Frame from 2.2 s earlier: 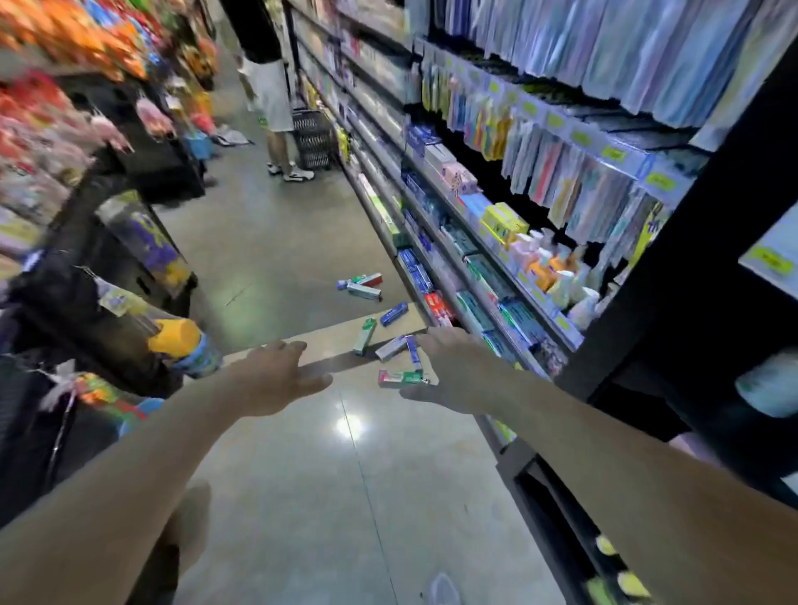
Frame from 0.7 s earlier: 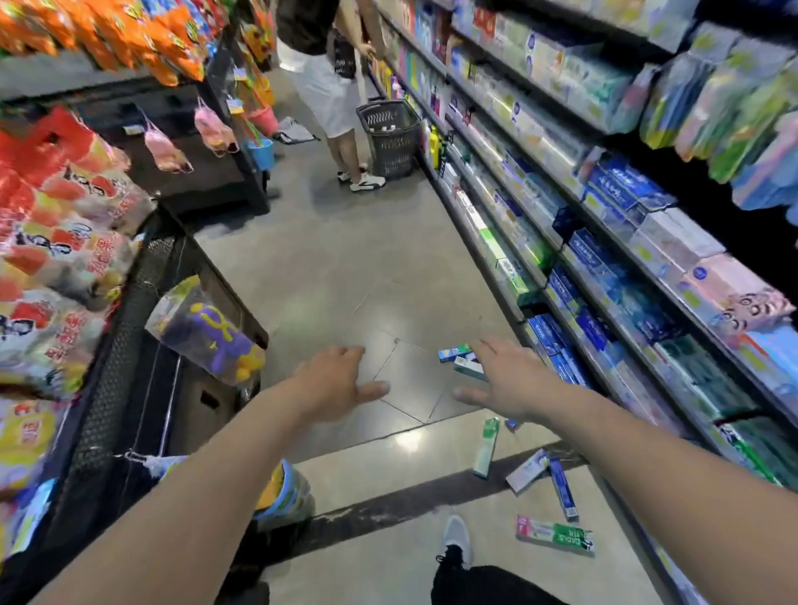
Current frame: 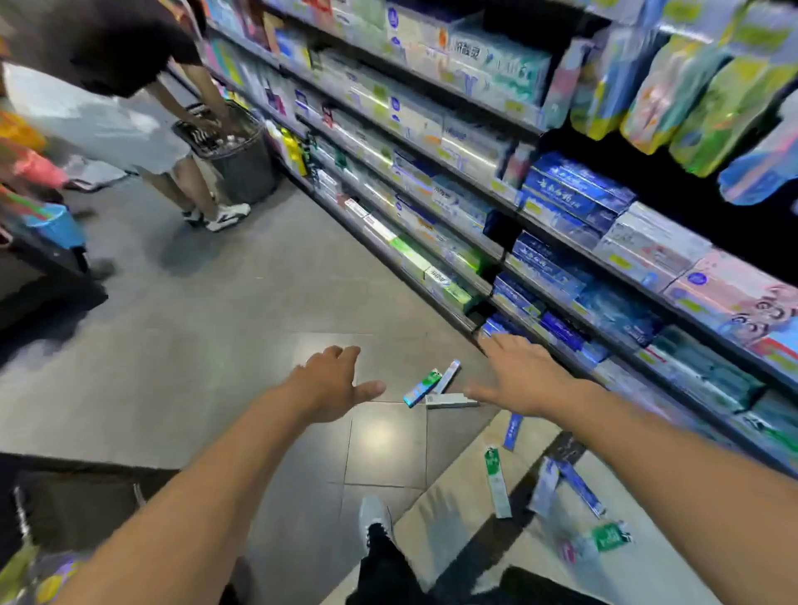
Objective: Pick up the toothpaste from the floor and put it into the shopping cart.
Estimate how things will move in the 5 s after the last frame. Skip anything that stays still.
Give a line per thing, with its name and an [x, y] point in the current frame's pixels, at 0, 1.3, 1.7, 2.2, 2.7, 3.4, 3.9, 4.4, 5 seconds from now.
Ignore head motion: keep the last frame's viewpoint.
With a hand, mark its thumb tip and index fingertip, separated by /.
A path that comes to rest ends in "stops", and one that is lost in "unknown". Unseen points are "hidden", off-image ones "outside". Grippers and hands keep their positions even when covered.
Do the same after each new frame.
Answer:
green and blue Darlie toothpaste box: [423, 387] [423, 387] [423, 387] [423, 388] [419, 379] [438, 268] [532, 246] outside hidden
white Zhonghua toothpaste box with red logo: [451, 400] [451, 400] [451, 400] [465, 392] [472, 394] [500, 303] [603, 330] outside hidden
left hand: [384, 382]/[355, 345] [421, 382]/[414, 370] [424, 383]/[423, 373] [430, 390]/[422, 379] [425, 382]/[421, 375] [442, 268]/[447, 257] [537, 253]/[557, 234] outside unknown
right hand: [461, 388]/[481, 343] [454, 379]/[456, 401] [447, 385]/[456, 405] [461, 391]/[469, 390] [467, 393]/[475, 390] [494, 304]/[505, 301] [603, 322]/[617, 323] outside unknown

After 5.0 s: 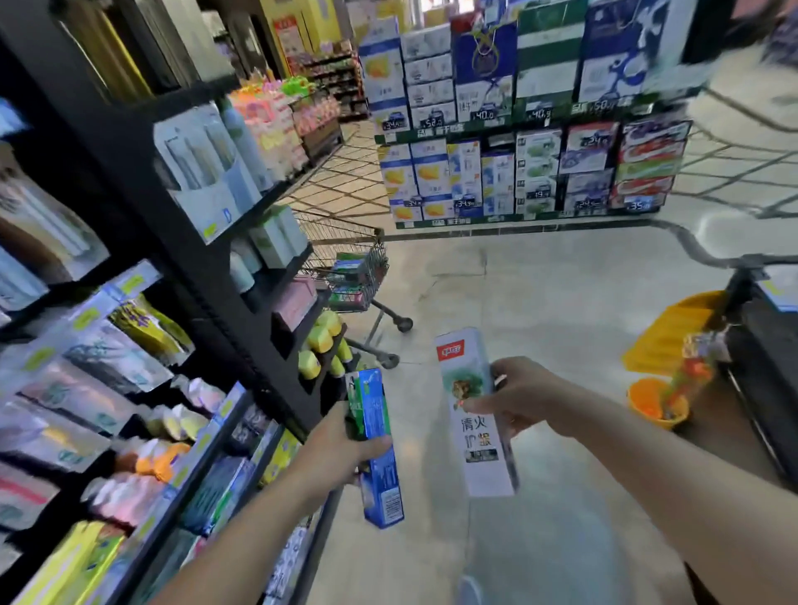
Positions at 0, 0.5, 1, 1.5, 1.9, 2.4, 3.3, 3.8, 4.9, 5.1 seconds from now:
green and blue Darlie toothpaste box: [375, 447] [384, 282] [404, 218] [379, 199] [344, 196] [327, 231] [334, 267] [337, 285] [339, 263] [339, 263]
white Zhonghua toothpaste box with red logo: [475, 413] [453, 270] [452, 209] [408, 192] [369, 190] [346, 228] [343, 281] stops
left hand: [389, 442]/[373, 425] [395, 286]/[386, 271] [411, 223]/[399, 218] [384, 203]/[372, 204] [349, 201]/[337, 204] [329, 231]/[315, 245] [336, 267]/[324, 278] [340, 289]/[323, 296] [316, 205]/[301, 227] [323, 200]/[302, 218]
right hand: [466, 409]/[474, 397] [445, 265]/[454, 261] [445, 204]/[451, 202] [401, 187]/[406, 187] [363, 187]/[368, 185] [339, 224]/[342, 224] [338, 276]/[342, 271] [336, 259]/[339, 259] [321, 187]/[309, 196] [327, 180]/[313, 190]

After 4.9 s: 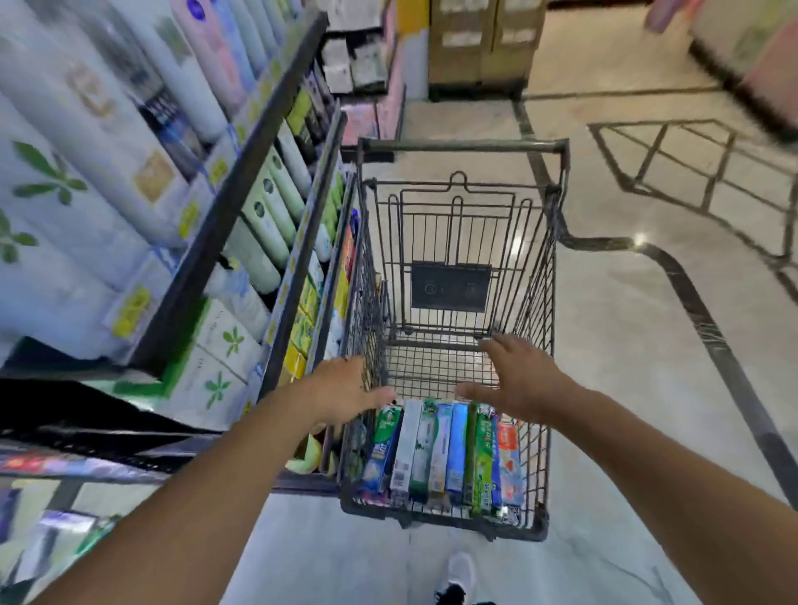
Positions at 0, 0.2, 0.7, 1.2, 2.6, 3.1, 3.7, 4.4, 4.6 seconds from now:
left hand: [397, 393]/[353, 369] [385, 424]/[352, 370] outside outside outside outside outside outside outside
right hand: [454, 388]/[480, 338] [444, 422]/[474, 350] outside/[115, 581] outside outside outside outside outside outside

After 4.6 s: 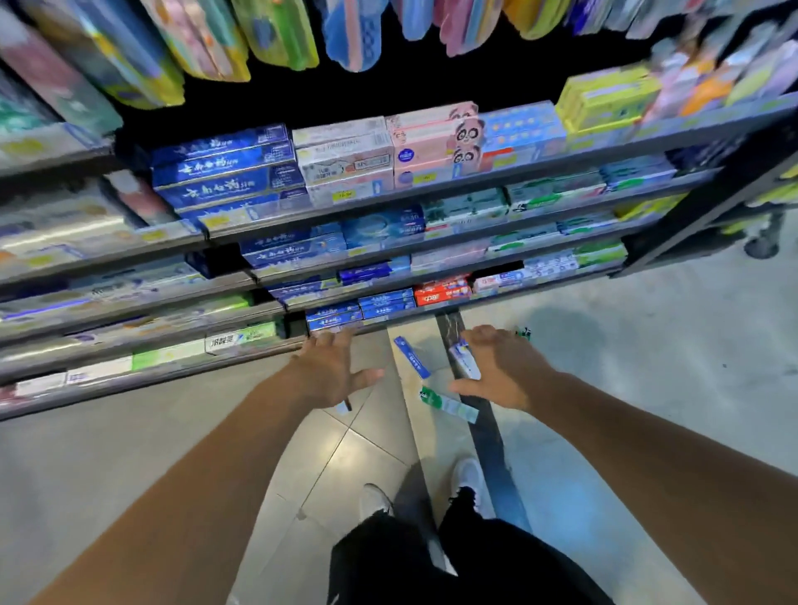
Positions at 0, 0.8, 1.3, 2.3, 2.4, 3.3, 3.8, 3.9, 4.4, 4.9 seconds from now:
light blue and orange toothpaste box: [343, 405] [343, 405] [343, 405] [351, 376] [349, 371] outside outside outside outside outside
green and white Darlie toothpaste box: [449, 404] [449, 404] [432, 405] [418, 379] [424, 374] outside outside outside outside outside
left hand: [383, 369]/[352, 322] [385, 394]/[379, 370] [366, 385]/[353, 371] [358, 383]/[347, 364] [357, 377]/[345, 358] outside outside outside outside outside
right hand: [447, 383]/[465, 332] [429, 408]/[438, 387] [423, 408]/[429, 394] [400, 389]/[416, 369] [404, 380]/[421, 361] outside outside outside outside outside

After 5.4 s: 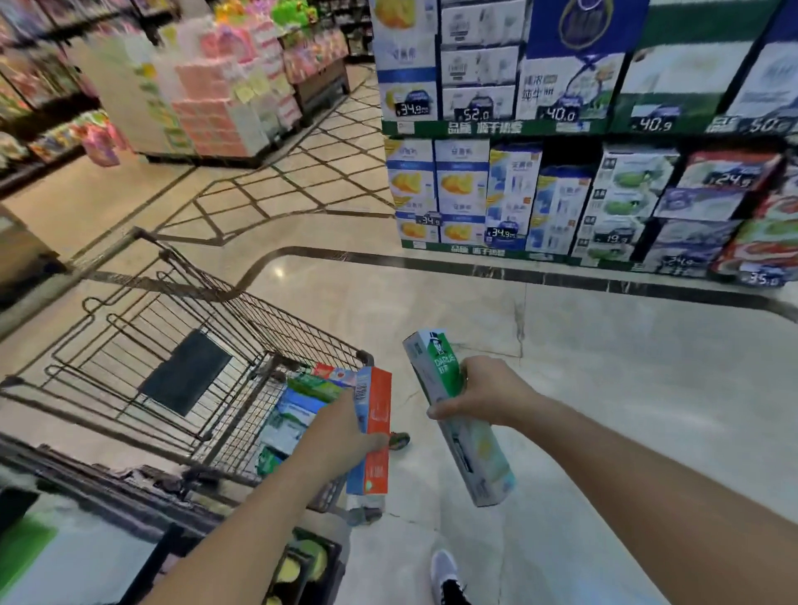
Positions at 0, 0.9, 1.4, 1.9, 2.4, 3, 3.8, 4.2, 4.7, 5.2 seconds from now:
light blue and orange toothpaste box: [370, 430] [299, 431] [316, 457] [303, 446] [304, 444] [304, 444] hidden hidden hidden hidden
green and white Darlie toothpaste box: [459, 418] [324, 359] [349, 382] [341, 376] [345, 377] [345, 377] hidden hidden hidden hidden
left hand: [392, 434]/[368, 406] [291, 390]/[261, 401] [302, 425]/[280, 439] [292, 419]/[279, 431] [222, 373]/[189, 414] [251, 499]/[172, 575] unknown
right hand: [421, 416]/[451, 395] [304, 348]/[307, 338] [329, 370]/[313, 350] [317, 369]/[320, 367] [257, 340]/[251, 331] [252, 425]/[181, 414] unknown

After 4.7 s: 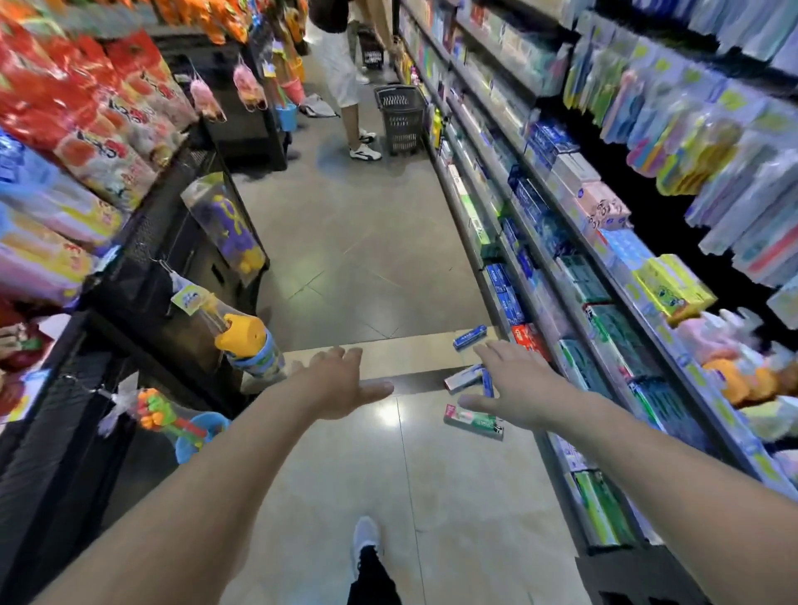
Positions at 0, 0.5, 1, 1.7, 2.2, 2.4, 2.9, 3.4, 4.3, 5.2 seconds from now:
dark blue Yunnan Baiyao toothpaste box: [469, 337] [469, 337] [469, 337] [469, 337] [469, 337] [469, 337] [469, 337] [470, 338] [488, 258] [610, 420]
pale lavender and white toothpaste box: [464, 377] [464, 377] [464, 377] [464, 377] [464, 377] [464, 377] [464, 377] [472, 354] [496, 268] [528, 481]
left hand: [391, 383]/[356, 347] [355, 275]/[341, 256] [408, 193]/[398, 182] [486, 195]/[496, 194] [478, 290]/[480, 287] [472, 320]/[473, 315] [466, 334]/[466, 334] [475, 345]/[470, 336] [486, 252]/[495, 252] [586, 410]/[632, 409]
right hand: [458, 396]/[476, 341] [401, 281]/[429, 252] [441, 210]/[467, 190] [499, 210]/[538, 219] [476, 308]/[491, 328] [467, 343]/[476, 359] [459, 365]/[473, 379] [469, 348]/[474, 353] [494, 262]/[499, 267] [559, 441]/[542, 504]

